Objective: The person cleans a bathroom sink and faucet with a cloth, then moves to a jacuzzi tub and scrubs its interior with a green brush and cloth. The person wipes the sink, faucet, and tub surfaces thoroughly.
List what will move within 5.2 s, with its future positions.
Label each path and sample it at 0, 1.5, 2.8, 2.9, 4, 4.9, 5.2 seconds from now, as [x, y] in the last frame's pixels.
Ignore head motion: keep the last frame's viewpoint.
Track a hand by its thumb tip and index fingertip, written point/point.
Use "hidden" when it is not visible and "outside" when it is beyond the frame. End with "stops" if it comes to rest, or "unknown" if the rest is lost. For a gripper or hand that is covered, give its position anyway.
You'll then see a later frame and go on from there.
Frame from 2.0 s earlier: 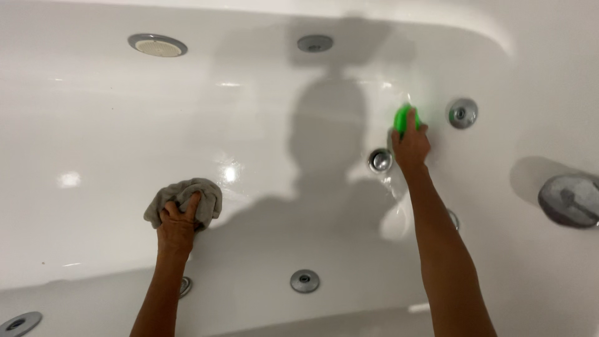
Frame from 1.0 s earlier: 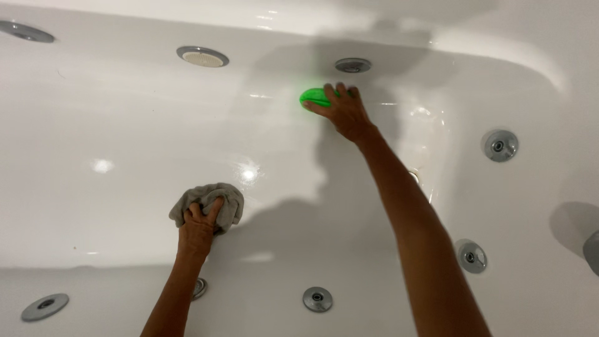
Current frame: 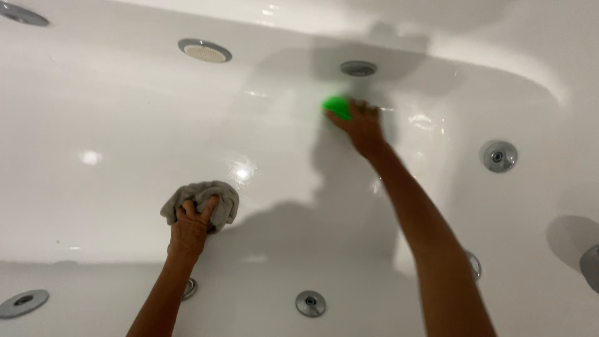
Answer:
green scrub brush: [341, 109] [409, 122] [334, 210] [325, 213] [282, 280] [353, 265] [343, 276]
gray cleaning cloth: [201, 203] [201, 204] [225, 199] [217, 198] [128, 222] [154, 247] [155, 253]
left hand: [208, 223]/[219, 185] [207, 228]/[219, 185] [231, 218]/[229, 187] [224, 217]/[221, 187] [115, 229]/[115, 221] [161, 264]/[150, 254] [164, 272]/[153, 262]
right hand: [354, 117]/[326, 103] [386, 122]/[426, 92] [315, 214]/[343, 179] [304, 218]/[335, 182] [246, 284]/[297, 244] [327, 263]/[345, 229] [318, 271]/[332, 245]

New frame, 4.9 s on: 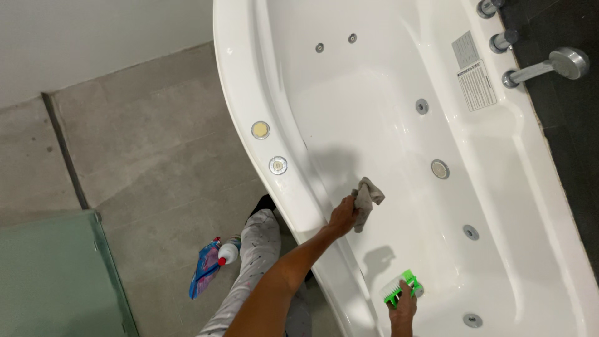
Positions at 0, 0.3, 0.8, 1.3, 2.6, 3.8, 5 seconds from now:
green scrub brush: [402, 288] [398, 286] [397, 284] [394, 291] [399, 296] [367, 304] [283, 319]
gray cleaning cloth: [366, 200] [363, 203] [363, 203] [368, 207] [368, 215] [361, 231] [362, 241]
left hand: [362, 207]/[356, 199] [359, 210]/[354, 202] [356, 210]/[354, 199] [358, 215]/[355, 200] [356, 216]/[352, 209] [355, 222]/[350, 212] [355, 229]/[356, 219]
right hand: [402, 275]/[409, 275] [398, 274]/[402, 274] [396, 271]/[401, 273] [392, 278]/[398, 278] [399, 283]/[402, 289] [381, 309]/[377, 300] [284, 328]/[286, 320]

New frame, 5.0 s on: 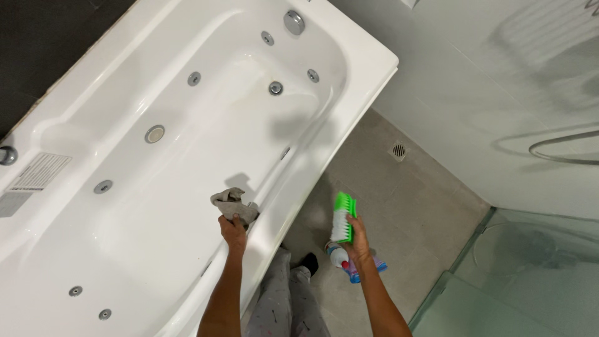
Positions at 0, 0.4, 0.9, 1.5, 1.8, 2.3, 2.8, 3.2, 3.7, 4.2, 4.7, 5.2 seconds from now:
green scrub brush: [343, 217] [346, 193] [287, 146] [289, 127] [290, 124] [293, 118] [303, 122] [289, 124] [264, 103] [260, 113] [250, 132] [253, 128]
gray cleaning cloth: [235, 206] [237, 202] [236, 206] [237, 217] [235, 216] [235, 210] [201, 198] [211, 225] stops
left hand: [235, 204]/[228, 205] [233, 211]/[229, 212] [229, 212]/[229, 212] [233, 192]/[231, 188] [234, 185]/[232, 181] [235, 181]/[232, 177] [204, 183]/[196, 177] [225, 189]/[220, 177] [250, 109]/[267, 102] [266, 126]/[253, 106] [248, 138]/[256, 123] [253, 132]/[248, 111]
right hand: [348, 215]/[345, 211] [357, 193]/[345, 184] [289, 152]/[291, 130] [289, 132]/[294, 113] [289, 129]/[293, 108] [295, 122]/[299, 105] [304, 127]/[307, 112] [289, 125]/[288, 114] [272, 100]/[267, 92] [302, 104]/[297, 91] [303, 116]/[297, 103] [270, 123]/[257, 115]

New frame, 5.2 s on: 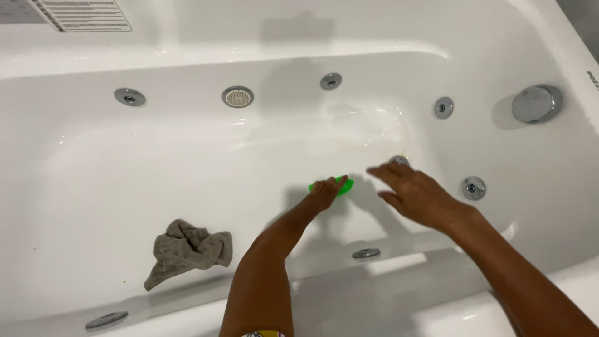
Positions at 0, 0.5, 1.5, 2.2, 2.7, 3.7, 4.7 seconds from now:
green scrub brush: [335, 186] [306, 173] [371, 159] [396, 151] [391, 158] [390, 173] [273, 146]
left hand: [330, 190]/[347, 165] [302, 180]/[312, 164] [371, 164]/[378, 146] [389, 152]/[393, 130] [384, 158]/[396, 138] [390, 179]/[393, 159] [281, 145]/[269, 127]
right hand: [387, 200]/[376, 175] [442, 174]/[436, 150] [472, 197]/[460, 176] [476, 194]/[467, 172] [477, 196]/[470, 172] [486, 196]/[481, 176] [493, 196]/[490, 176]

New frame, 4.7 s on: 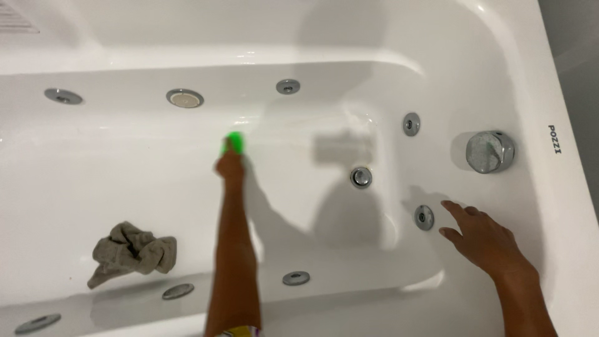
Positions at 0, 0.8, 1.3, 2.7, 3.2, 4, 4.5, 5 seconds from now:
green scrub brush: [233, 145] [257, 147] [235, 148] [313, 154] [367, 165] [347, 145] [303, 125] [259, 125]
left hand: [242, 144]/[229, 124] [274, 147]/[250, 127] [255, 141]/[237, 120] [307, 160]/[304, 131] [355, 158]/[368, 137] [336, 153]/[354, 131] [299, 137]/[296, 108] [268, 135]/[257, 106]
right hand: [442, 229]/[447, 205] [440, 225]/[443, 200] [439, 229]/[443, 204] [431, 236]/[433, 210] stops

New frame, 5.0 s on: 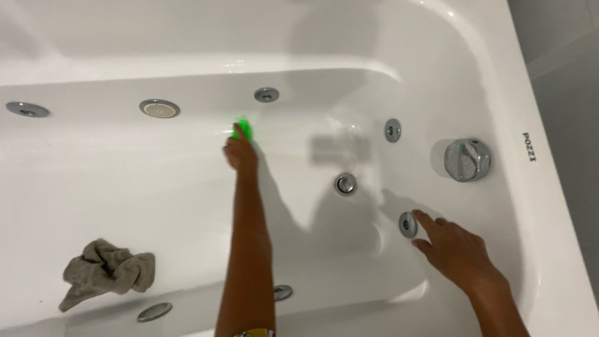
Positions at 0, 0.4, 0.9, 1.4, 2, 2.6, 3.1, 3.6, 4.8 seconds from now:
green scrub brush: [241, 132] [279, 161] [295, 232] [273, 245] [258, 218] [256, 186] [104, 168] [204, 172] [308, 297]
left hand: [251, 142]/[239, 112] [270, 166]/[283, 144] [281, 229]/[308, 219] [259, 238]/[288, 227] [243, 220]/[271, 210] [252, 188]/[262, 174] [119, 180]/[102, 154] [200, 175]/[209, 154] [294, 306]/[329, 286]
right hand: [417, 242]/[419, 216] [421, 239]/[424, 212] [432, 222]/[434, 195] [344, 265]/[337, 230] [310, 252]/[309, 217] [325, 237]/[332, 207] [378, 210]/[377, 184] [362, 227]/[364, 199] [457, 318]/[455, 301]

